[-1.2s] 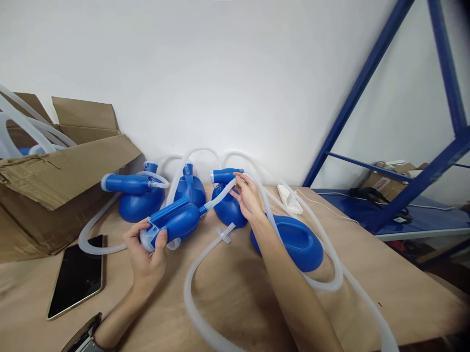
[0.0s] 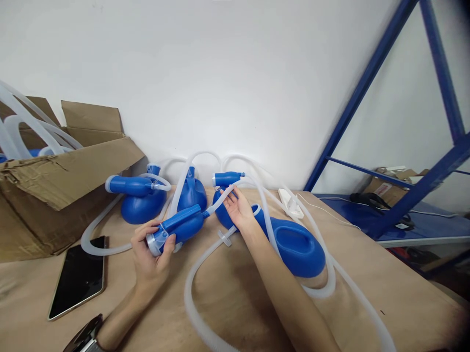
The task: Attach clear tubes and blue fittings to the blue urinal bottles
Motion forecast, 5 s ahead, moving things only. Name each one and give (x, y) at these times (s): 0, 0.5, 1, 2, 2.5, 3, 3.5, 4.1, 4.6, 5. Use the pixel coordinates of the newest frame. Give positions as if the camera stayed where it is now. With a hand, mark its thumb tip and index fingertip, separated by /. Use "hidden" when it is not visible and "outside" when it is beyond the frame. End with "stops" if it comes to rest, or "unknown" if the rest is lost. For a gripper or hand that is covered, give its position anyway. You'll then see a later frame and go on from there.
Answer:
blue funnel fitting with handle: (181, 226) (176, 218) (187, 227) (188, 235) (188, 233) (177, 219) stops
left hand: (171, 234)/(156, 230) (165, 228)/(149, 224) (176, 238)/(165, 231) (190, 246)/(173, 242) (189, 245)/(171, 241) (180, 232)/(156, 226) (179, 230)/(155, 223) stops
right hand: (232, 184)/(231, 187) (205, 200)/(201, 203) (228, 188)/(228, 200) (217, 184)/(219, 202) (212, 188)/(206, 205) (206, 193)/(199, 196) (206, 196)/(203, 198) (203, 198)/(203, 202) (203, 198)/(205, 198) (202, 199)/(207, 201)

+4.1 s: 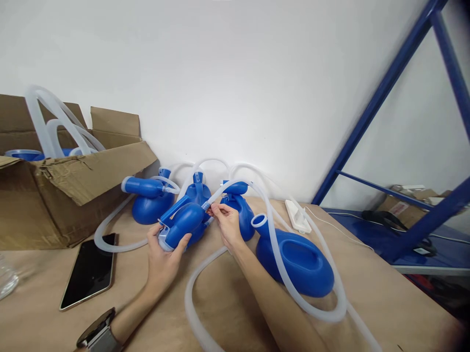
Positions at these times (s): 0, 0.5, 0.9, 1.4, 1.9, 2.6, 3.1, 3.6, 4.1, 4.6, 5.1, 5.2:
blue funnel fitting with handle: (184, 223) (186, 223) (186, 223) (186, 223) (186, 223) (187, 223) (187, 223) (187, 224) (188, 224) (188, 226) (214, 249) (220, 255)
long clear tube with cap: (330, 317) (331, 316) (331, 317) (333, 317) (333, 316) (333, 316) (334, 316) (334, 316) (334, 316) (337, 318) (342, 320) (342, 320)
blue urinal bottle: (297, 262) (297, 262) (297, 262) (297, 262) (297, 262) (297, 262) (297, 262) (297, 262) (297, 262) (297, 262) (284, 258) (285, 258)
left hand: (186, 233)/(164, 223) (187, 234)/(166, 225) (187, 235)/(166, 224) (188, 234)/(167, 224) (188, 234)/(167, 223) (188, 235)/(168, 223) (188, 234)/(166, 224) (188, 235)/(167, 224) (189, 235)/(168, 223) (189, 237)/(169, 225) (206, 252)/(195, 227) (208, 253)/(199, 227)
right hand: (211, 204)/(211, 208) (211, 204)/(213, 204) (210, 205)/(214, 207) (211, 205)/(215, 207) (218, 201)/(214, 217) (213, 208)/(214, 218) (212, 207)/(214, 218) (209, 211)/(217, 220) (210, 210)/(219, 219) (210, 224)/(210, 215) (285, 250)/(282, 236) (293, 245)/(287, 232)

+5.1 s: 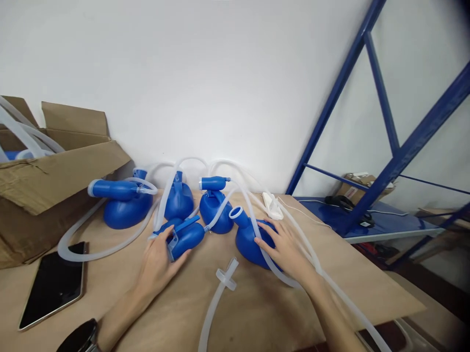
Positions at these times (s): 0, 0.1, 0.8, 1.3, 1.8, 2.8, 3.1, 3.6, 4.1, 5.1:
blue funnel fitting with handle: (187, 239) (193, 243) (213, 258) stops
long clear tube with cap: (301, 285) (301, 285) (346, 278) (340, 273) (337, 267) (340, 273) (335, 271) (335, 272) (331, 267) (328, 281)
blue urinal bottle: (257, 242) (258, 243) (268, 258) (267, 263) (268, 263) (269, 267) (269, 268) (268, 267) (267, 265) (264, 280)
left hand: (186, 247)/(174, 225) (188, 248)/(179, 224) (203, 245)/(211, 233) (235, 240)/(230, 232) (233, 253)/(234, 227) (238, 245)/(238, 231) (237, 246)/(233, 228) (243, 248)/(230, 245) (237, 250)/(230, 242) (230, 243)/(230, 226)
right hand: (258, 236)/(256, 224) (265, 231)/(261, 220) (264, 240)/(265, 233) (262, 251)/(260, 239) (264, 252)/(259, 239) (264, 253)/(260, 241) (264, 253)/(260, 240) (264, 254)/(260, 240) (263, 252)/(260, 239) (259, 261)/(255, 242)

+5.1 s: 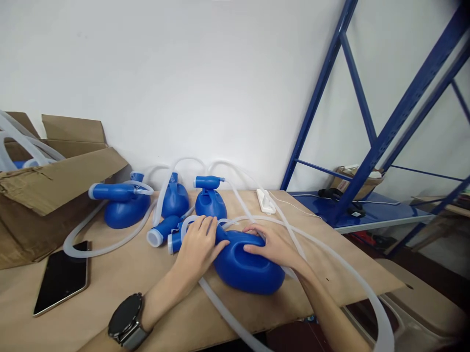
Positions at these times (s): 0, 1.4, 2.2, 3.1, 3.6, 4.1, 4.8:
blue funnel fitting with handle: (176, 242) (176, 242) (176, 242) (176, 242) (185, 235) (191, 231) (182, 173)
long clear tube with cap: (304, 259) (310, 277) (313, 278) (314, 277) (308, 277) (319, 272) (321, 299)
blue urinal bottle: (248, 262) (235, 274) (238, 279) (238, 277) (231, 278) (250, 267) (257, 261)
left hand: (220, 233)/(219, 218) (207, 222)/(203, 220) (217, 219)/(222, 224) (220, 222)/(221, 223) (200, 227)/(202, 215) (186, 242)/(187, 224) (175, 192)/(172, 170)
right hand: (245, 246)/(242, 231) (210, 238)/(205, 216) (220, 235)/(219, 232) (217, 232)/(216, 233) (239, 260)/(235, 242) (262, 249)/(260, 243) (269, 249)/(290, 232)

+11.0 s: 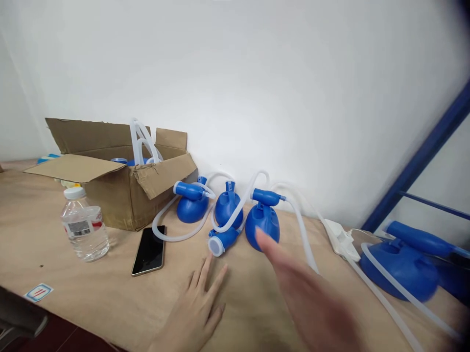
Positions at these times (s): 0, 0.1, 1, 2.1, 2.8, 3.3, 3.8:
blue urinal bottle: (262, 225) (262, 225) (298, 270) (302, 281) (301, 282) (303, 283) (305, 280)
blue funnel fitting with handle: (266, 198) (266, 198) (287, 226) (286, 227) (282, 229) (283, 235) (287, 232)
long clear tube: (303, 230) (303, 230) (452, 342) outside outside outside outside
clear round cap: (252, 195) (252, 195) (272, 230) (263, 229) (274, 230) (277, 239) (249, 255)
left hand: (216, 297)/(227, 266) (218, 287)/(232, 260) (230, 246)/(233, 227) (255, 214)/(258, 220) (273, 240)/(269, 234) (270, 244)/(255, 248) (248, 253)/(241, 257)

